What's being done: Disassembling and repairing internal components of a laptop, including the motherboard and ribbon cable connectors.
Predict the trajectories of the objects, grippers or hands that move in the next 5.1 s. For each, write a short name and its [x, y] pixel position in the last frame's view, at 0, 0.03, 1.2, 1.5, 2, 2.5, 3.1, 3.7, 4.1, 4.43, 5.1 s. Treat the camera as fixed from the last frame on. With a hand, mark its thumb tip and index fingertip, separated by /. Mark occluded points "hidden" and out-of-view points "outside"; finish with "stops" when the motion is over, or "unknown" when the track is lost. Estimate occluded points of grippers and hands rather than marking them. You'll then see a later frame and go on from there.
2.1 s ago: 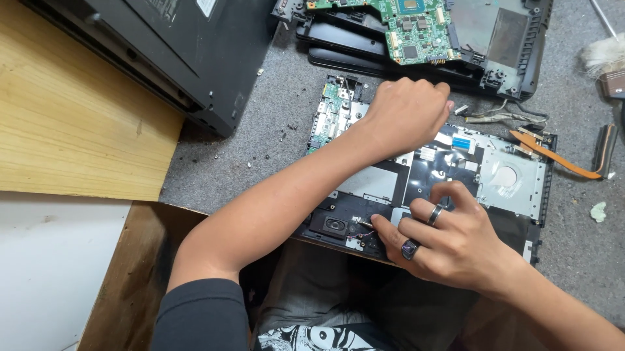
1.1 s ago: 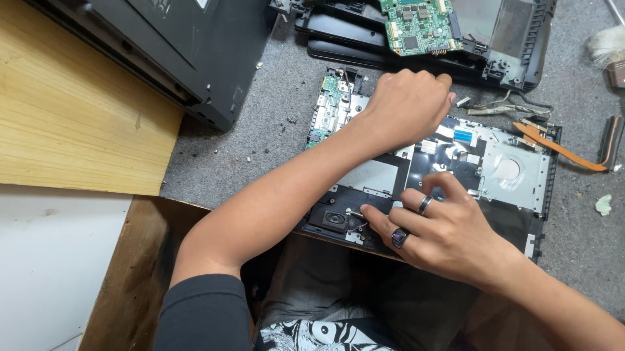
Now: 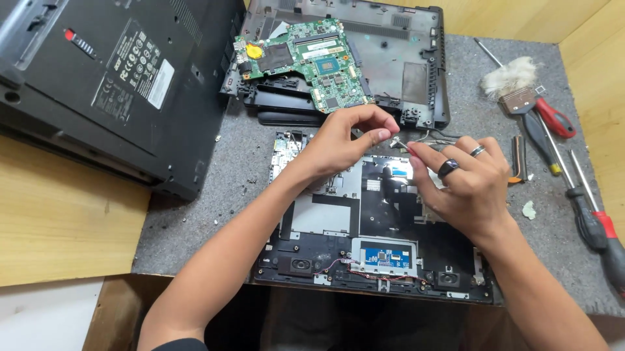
small red precision screwdriver: [411, 152] [411, 152] [406, 150] [410, 150] [409, 152] [410, 151] [436, 156] [457, 144] [485, 132] [486, 134] [481, 132]
left hand: [388, 131]/[396, 133] [389, 131]/[397, 131] [391, 140]/[403, 134] [387, 133]/[395, 128] [396, 145]/[394, 132] [394, 143]/[392, 145] [391, 129]/[362, 137] [369, 89]/[347, 113] [368, 94]/[336, 127] [365, 96]/[346, 127] [397, 152]/[375, 147]
right hand: [416, 151]/[414, 148] [415, 152]/[414, 149] [410, 154]/[410, 150] [411, 153]/[411, 149] [412, 155]/[410, 150] [415, 152]/[410, 151] [427, 145]/[422, 145] [446, 132]/[440, 129] [476, 119]/[468, 112] [476, 120]/[468, 113] [469, 120]/[462, 114]

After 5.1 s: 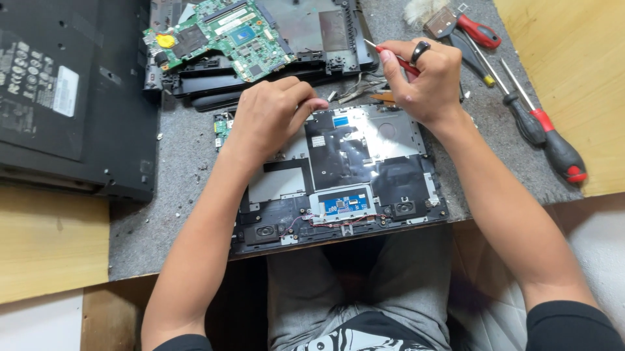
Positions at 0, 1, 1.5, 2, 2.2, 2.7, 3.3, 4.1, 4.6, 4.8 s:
small red precision screwdriver: [400, 61] [283, 169] [224, 224] [219, 229] [221, 230] [215, 231] [220, 230] [223, 222] [218, 230] [219, 229]
left hand: [326, 102]/[307, 104] [232, 256]/[214, 242] [223, 253]/[208, 240] [222, 255]/[210, 242] stops
right hand: [385, 52]/[380, 48] [287, 180]/[280, 174] [229, 224]/[232, 218] [217, 224]/[258, 228] [220, 225]/[257, 226] [211, 225]/[245, 227] [220, 227]/[234, 227] [233, 219]/[217, 218] [217, 223]/[250, 227] [219, 224]/[234, 226]

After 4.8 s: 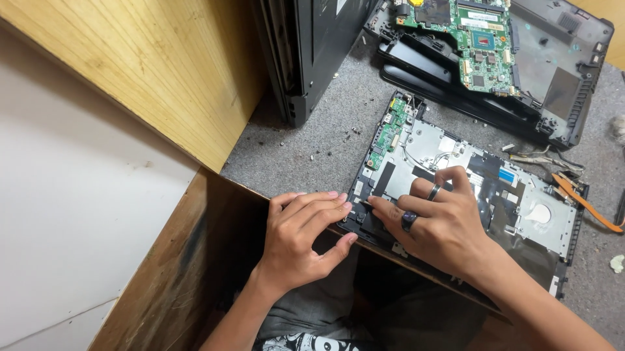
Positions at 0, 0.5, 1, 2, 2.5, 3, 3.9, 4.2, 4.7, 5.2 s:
small red precision screwdriver: [367, 204] [372, 208] [364, 207] [373, 205] [368, 205] [377, 208] [380, 214] [379, 211] [372, 207] [373, 202]
right hand: [372, 199]/[383, 210] [376, 209]/[376, 207] [366, 202]/[374, 208] [389, 206]/[383, 204] [404, 208]/[375, 200] [383, 212]/[385, 203] [391, 209]/[400, 218] [393, 212]/[401, 218] [382, 207]/[397, 217] [390, 205]/[403, 220]

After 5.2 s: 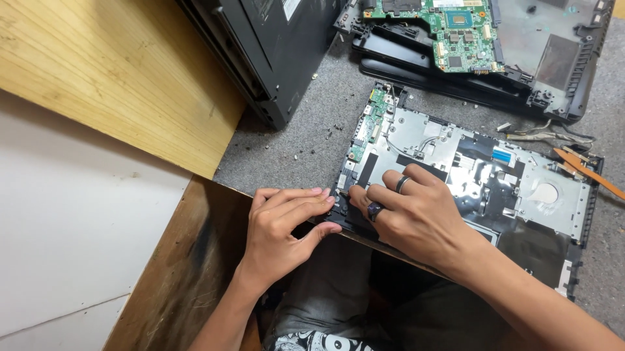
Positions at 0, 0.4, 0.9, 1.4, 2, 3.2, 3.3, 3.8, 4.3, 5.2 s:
small red precision screwdriver: [347, 196] [343, 198] [359, 197] [343, 210] [335, 211] [327, 206] [332, 207] [327, 209] [329, 209] [337, 186]
left hand: [339, 224]/[335, 205] [334, 212]/[326, 187] [304, 197]/[310, 206] [327, 204]/[314, 208] [318, 201]/[310, 205] [315, 196]/[303, 204] [316, 196]/[302, 206] [314, 195]/[302, 206] [317, 194]/[304, 205] [321, 198]/[313, 202]
right hand: [362, 197]/[380, 212] [352, 202]/[355, 197] [362, 197]/[371, 195] [342, 206]/[388, 226] [333, 206]/[386, 228] [329, 204]/[368, 220] [337, 205]/[359, 216] [325, 203]/[377, 227] [330, 202]/[372, 222] [339, 190]/[341, 188]

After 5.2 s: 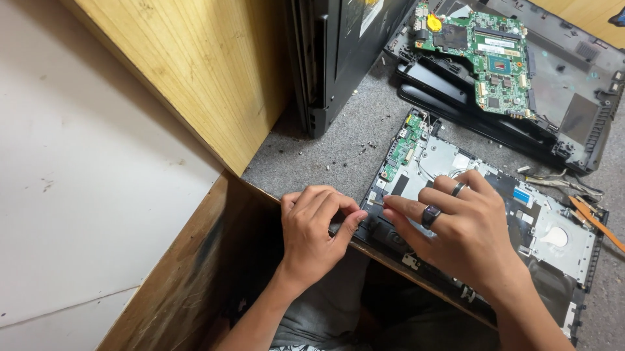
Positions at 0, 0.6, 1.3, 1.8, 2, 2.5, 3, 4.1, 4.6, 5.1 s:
left hand: [366, 212]/[352, 214] [351, 205]/[359, 203] [365, 219]/[362, 194] [371, 228]/[365, 196] [369, 228]/[363, 198] [368, 228]/[364, 199] [368, 226]/[366, 198] [369, 224]/[369, 196] [369, 221]/[369, 196] [365, 218]/[366, 194]
right hand: [385, 206]/[388, 205] [394, 200]/[397, 199] [387, 211]/[389, 204] [384, 201]/[407, 221] [385, 201]/[391, 206] [394, 212]/[388, 211] [390, 211]/[424, 234] [393, 213]/[390, 207] [393, 213]/[389, 209] [387, 210]/[398, 220]

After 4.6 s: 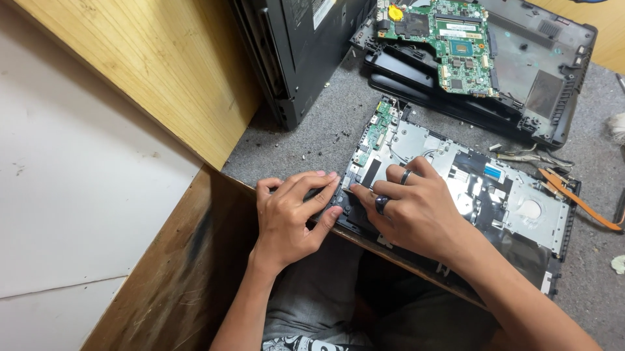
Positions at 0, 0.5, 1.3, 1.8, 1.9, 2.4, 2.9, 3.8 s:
right hand: [366, 200]/[363, 197] [359, 197]/[372, 207] [365, 200]/[376, 211] [366, 203]/[387, 221] [364, 202]/[388, 221] [369, 196]/[378, 199] [364, 201]/[378, 209] [366, 198]/[363, 190]

